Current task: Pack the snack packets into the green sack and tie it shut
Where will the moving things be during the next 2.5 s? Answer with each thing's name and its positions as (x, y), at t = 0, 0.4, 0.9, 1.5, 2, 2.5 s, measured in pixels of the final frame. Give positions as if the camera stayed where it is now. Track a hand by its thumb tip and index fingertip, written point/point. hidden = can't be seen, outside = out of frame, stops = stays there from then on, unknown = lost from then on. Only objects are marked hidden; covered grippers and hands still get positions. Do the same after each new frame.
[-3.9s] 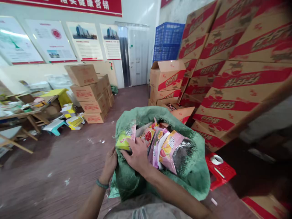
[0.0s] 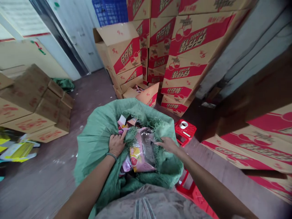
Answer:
green woven sack: (128, 152) (126, 158) (100, 164) (116, 152) (123, 143) (124, 145)
left hand: (127, 140)/(125, 130) (124, 140)/(122, 132) (94, 155)/(100, 148) (106, 149)/(108, 146) (114, 144)/(117, 142) (118, 145)/(121, 142)

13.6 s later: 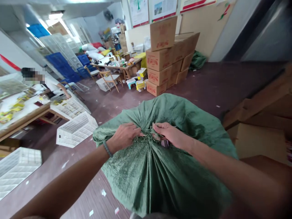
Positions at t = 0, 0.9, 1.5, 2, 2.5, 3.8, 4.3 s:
green woven sack: (162, 152) (173, 148) (171, 154) (173, 162) (171, 160) (156, 163) (155, 169)
left hand: (141, 135)/(137, 137) (152, 154)/(138, 165) (143, 156)/(137, 159) (156, 143)/(158, 154) (159, 158)/(152, 168) (154, 153)/(153, 150) (159, 147)/(160, 147)
right hand: (152, 128)/(157, 134) (178, 153)/(194, 167) (170, 148)/(175, 154) (179, 148)/(182, 158) (179, 154)/(186, 159) (156, 149)/(157, 150) (160, 145)/(167, 155)

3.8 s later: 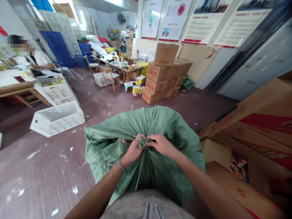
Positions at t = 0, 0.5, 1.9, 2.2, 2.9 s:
green woven sack: (145, 152) (145, 155) (147, 135) (146, 134) (146, 150)
left hand: (145, 144)/(145, 142) (151, 139)/(150, 141) (138, 143)/(148, 136) unknown
right hand: (147, 142)/(148, 143) (152, 138)/(156, 146) (148, 139)/(148, 139) (151, 143)/(148, 137) (150, 139)/(148, 140)

